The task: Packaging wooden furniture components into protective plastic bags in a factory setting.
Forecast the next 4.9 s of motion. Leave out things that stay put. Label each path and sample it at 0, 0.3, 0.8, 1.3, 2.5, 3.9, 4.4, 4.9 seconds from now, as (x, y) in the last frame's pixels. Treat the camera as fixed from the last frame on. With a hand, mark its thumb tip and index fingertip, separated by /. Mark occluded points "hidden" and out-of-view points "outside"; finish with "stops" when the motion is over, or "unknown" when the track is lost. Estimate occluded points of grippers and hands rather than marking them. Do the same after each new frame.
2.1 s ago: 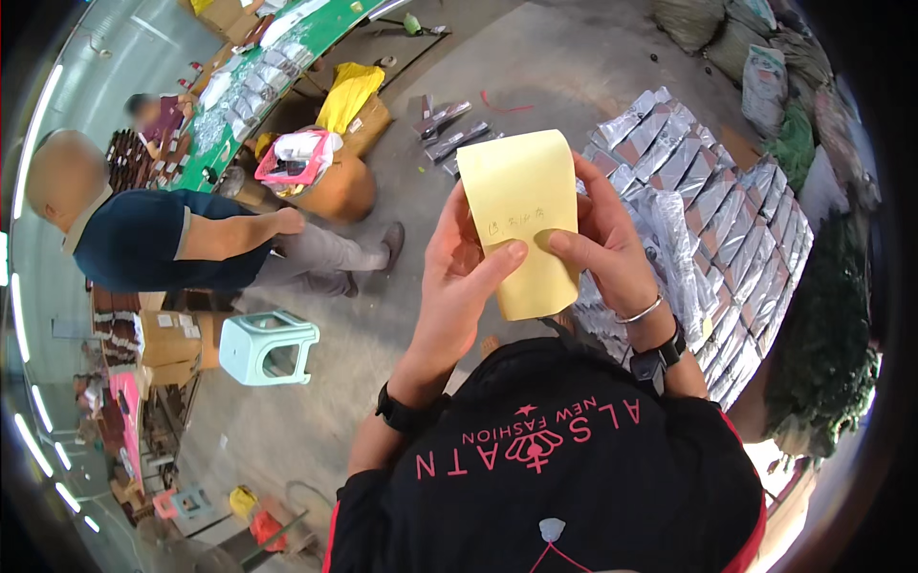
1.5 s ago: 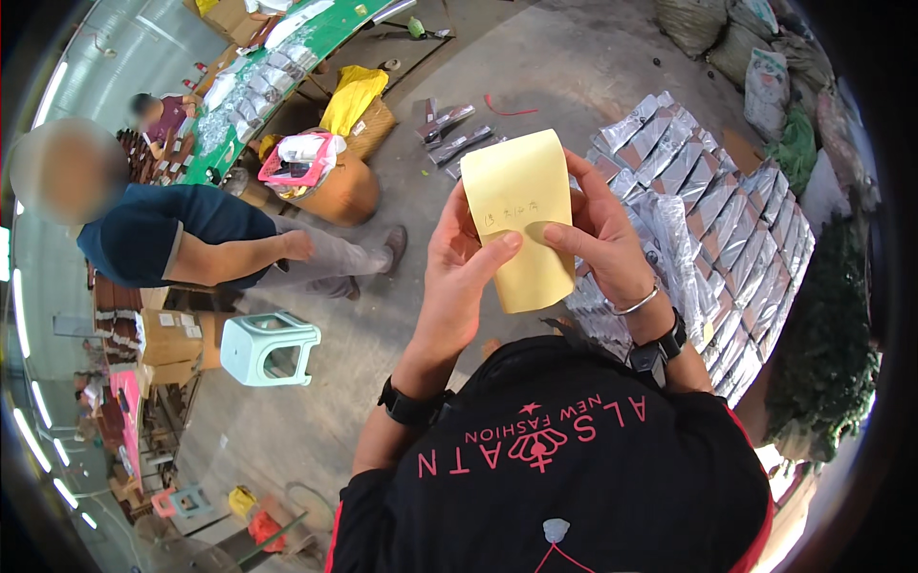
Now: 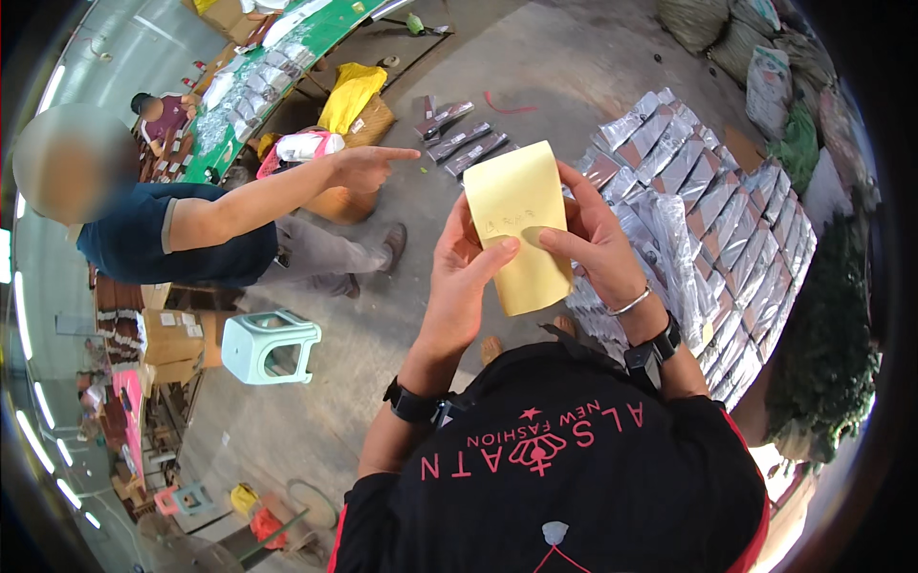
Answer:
yellow paper slip: (518, 226) (509, 237) (685, 157) (672, 190) hidden hidden hidden hidden
bagged wooden part: hidden hidden (517, 199) (517, 199) (517, 199) (533, 207) (549, 229) (548, 229)
left hand: (514, 243)/(492, 187) (503, 256)/(483, 200) (496, 283)/(485, 247) (407, 381)/(396, 364) (473, 243)/(473, 229) (532, 217)/(538, 220) (542, 239)/(544, 226) (528, 247)/(524, 224)
right hand: (540, 237)/(544, 165) (529, 248)/(529, 177) (700, 158)/(702, 128) (687, 218)/(691, 196) (479, 250)/(486, 252) (518, 259)/(512, 262) (521, 276)/(516, 276) (497, 270)/(495, 269)

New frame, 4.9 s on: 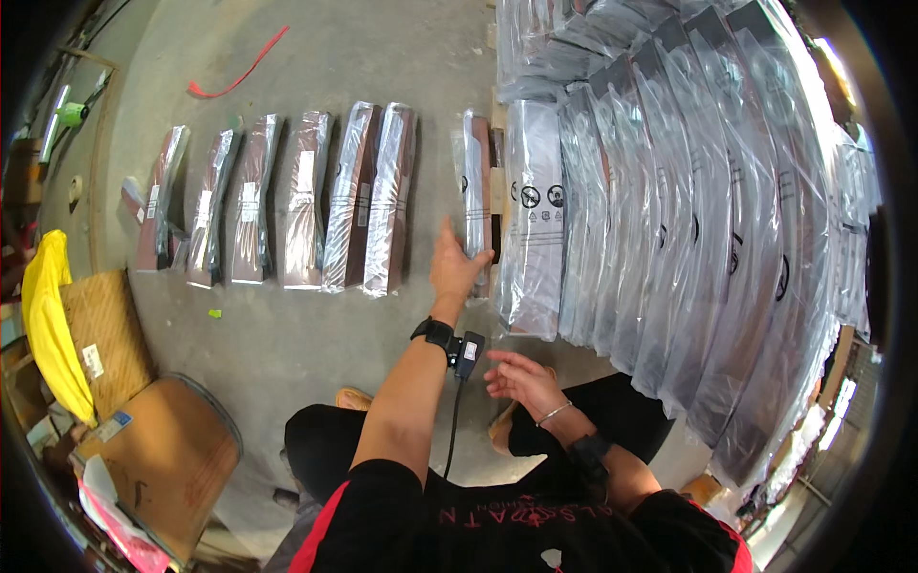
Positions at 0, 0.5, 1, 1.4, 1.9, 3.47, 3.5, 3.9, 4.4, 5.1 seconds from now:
bagged wooden part: (476, 201) (450, 210) (473, 221) (503, 241) (550, 218) hidden hidden hidden hidden hidden
bagged wooden part: (390, 198) (390, 198) (390, 198) (390, 198) (390, 198) (558, 209) (560, 206) (566, 211) (555, 209) (555, 209)
bagged wooden part: (351, 196) (351, 196) (351, 196) (351, 196) (351, 196) (351, 196) (351, 196) (351, 196) (345, 191) (419, 211)
left hand: (487, 252)/(440, 218) (432, 245)/(425, 220) (453, 287)/(427, 222) (491, 251)/(471, 202) (553, 236)/(515, 188) (557, 260)/(532, 201) (561, 259)/(536, 198) (563, 219)/(519, 175) (352, 235)/(313, 211) (407, 302)/(445, 253)
right hand: (502, 364)/(488, 355) (529, 332)/(516, 298) (472, 336)/(488, 262) (530, 342)/(495, 344) (522, 347)/(501, 339) (577, 380)/(583, 339) (586, 377)/(585, 343) (527, 370)/(513, 357) (488, 375)/(473, 362) (498, 370)/(444, 306)

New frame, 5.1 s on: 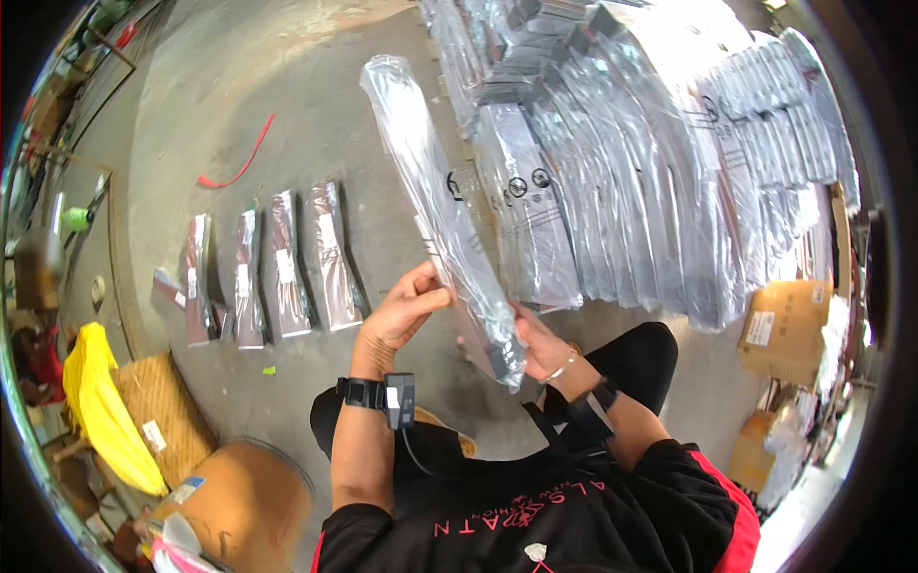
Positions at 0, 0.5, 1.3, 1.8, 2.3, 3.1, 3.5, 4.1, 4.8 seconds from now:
bagged wooden part: (443, 222) (543, 200) (542, 200) (542, 200) hidden hidden hidden hidden hidden
bagged wooden part: (336, 255) (336, 255) (334, 249) (409, 229) (556, 181) (579, 178) (579, 178) hidden hidden
bagged wooden part: (290, 264) (290, 264) (290, 264) (290, 264) (290, 264) (293, 257) (322, 232) (588, 176) (582, 172)
left hand: (447, 292)/(463, 258) (567, 215)/(519, 175) (365, 287)/(318, 258) (425, 272)/(421, 234) (576, 228)/(536, 189) (325, 289)/(276, 266) (326, 249)/(322, 241) (579, 237)/(539, 185) (561, 212)/(535, 172)
right hand: (522, 323)/(472, 299) (571, 346)/(587, 313) (498, 361)/(487, 350) (480, 345)/(502, 270) (560, 307)/(582, 261) (563, 320)/(576, 270) (520, 349)/(524, 304) (577, 349)/(576, 311) (592, 343)/(580, 320)

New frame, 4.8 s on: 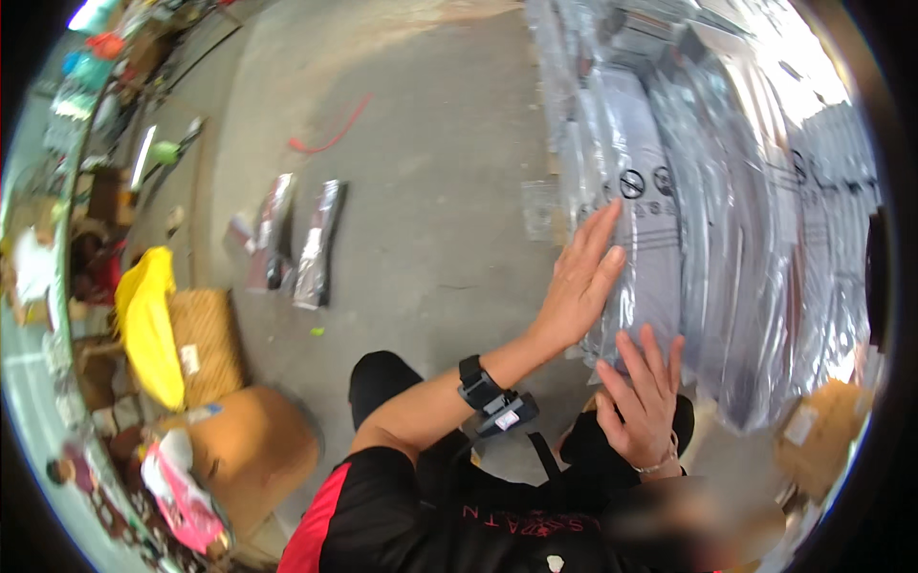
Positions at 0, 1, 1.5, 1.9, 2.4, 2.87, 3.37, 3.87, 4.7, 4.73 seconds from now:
bagged wooden part: (317, 244) (322, 231) (327, 201) (580, 243) (639, 214) (640, 198) (640, 198) (640, 198) hidden hidden
bagged wooden part: (271, 231) (271, 231) (271, 231) (271, 231) (271, 231) (271, 231) (271, 229) (420, 177) (664, 208) (661, 203)
left hand: (609, 247)/(593, 199) (332, 269)/(306, 237) (330, 200)/(398, 165) (607, 271)/(612, 201) (660, 250)/(606, 177) (327, 230)/(290, 202) (284, 247)/(267, 232) (374, 174)/(473, 183) (651, 223)/(618, 166) (640, 220)/(608, 159)
right hand: (611, 392)/(602, 366) (556, 401)/(546, 375) (406, 344)/(387, 284) (604, 412)/(610, 381) (609, 361)/(625, 323) (653, 355)/(662, 313) (627, 367)/(641, 333) (590, 370)/(627, 331) (595, 383)/(648, 347) (604, 375)/(650, 340)

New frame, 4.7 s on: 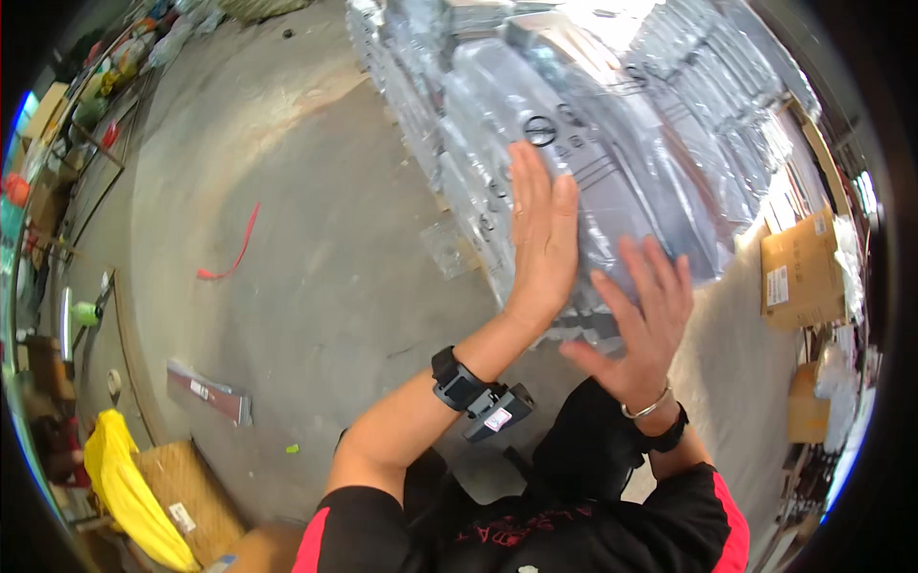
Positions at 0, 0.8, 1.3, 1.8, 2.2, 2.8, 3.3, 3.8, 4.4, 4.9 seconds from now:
bagged wooden part: (559, 160) (628, 135) (628, 135) hidden hidden hidden hidden hidden hidden hidden
bagged wooden part: (209, 393) (209, 390) (217, 301) (535, 175) (598, 126) (608, 164) (653, 165) (612, 153) (609, 146) (601, 142)
left hand: (548, 176)/(501, 151) (244, 387)/(205, 396) (223, 346)/(230, 322) (492, 261)/(500, 216) (566, 209)/(530, 149) (573, 218)/(548, 144) (584, 171)/(553, 100) (562, 172)/(535, 96) (556, 160)/(532, 97) (555, 165)/(531, 95)
right hand: (587, 324)/(609, 268) (682, 279)/(685, 242) (658, 294)/(663, 255) (591, 345)/(654, 252) (589, 357)/(658, 288) (631, 350)/(637, 325) (631, 310)/(634, 286) (614, 339)/(618, 313) (626, 331)/(639, 308) (615, 352)/(635, 325)

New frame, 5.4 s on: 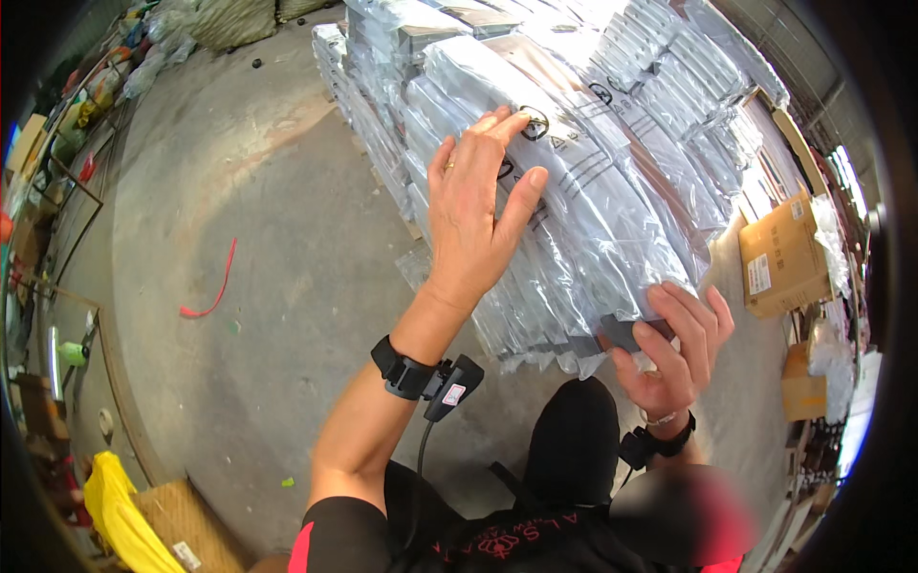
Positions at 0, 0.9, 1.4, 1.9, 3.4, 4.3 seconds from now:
bagged wooden part: (569, 169) (553, 182) (553, 182) (553, 182) hidden hidden
bagged wooden part: hidden hidden (682, 55) (675, 134) hidden hidden
left hand: (544, 175)/(520, 119) (522, 217)/(504, 144) (559, 251)/(498, 196) (535, 291)/(482, 273) unknown
right hand: (614, 339)/(630, 325) (690, 364)/(715, 312) (737, 94)/(717, 44) (751, 197)/(727, 95) unknown

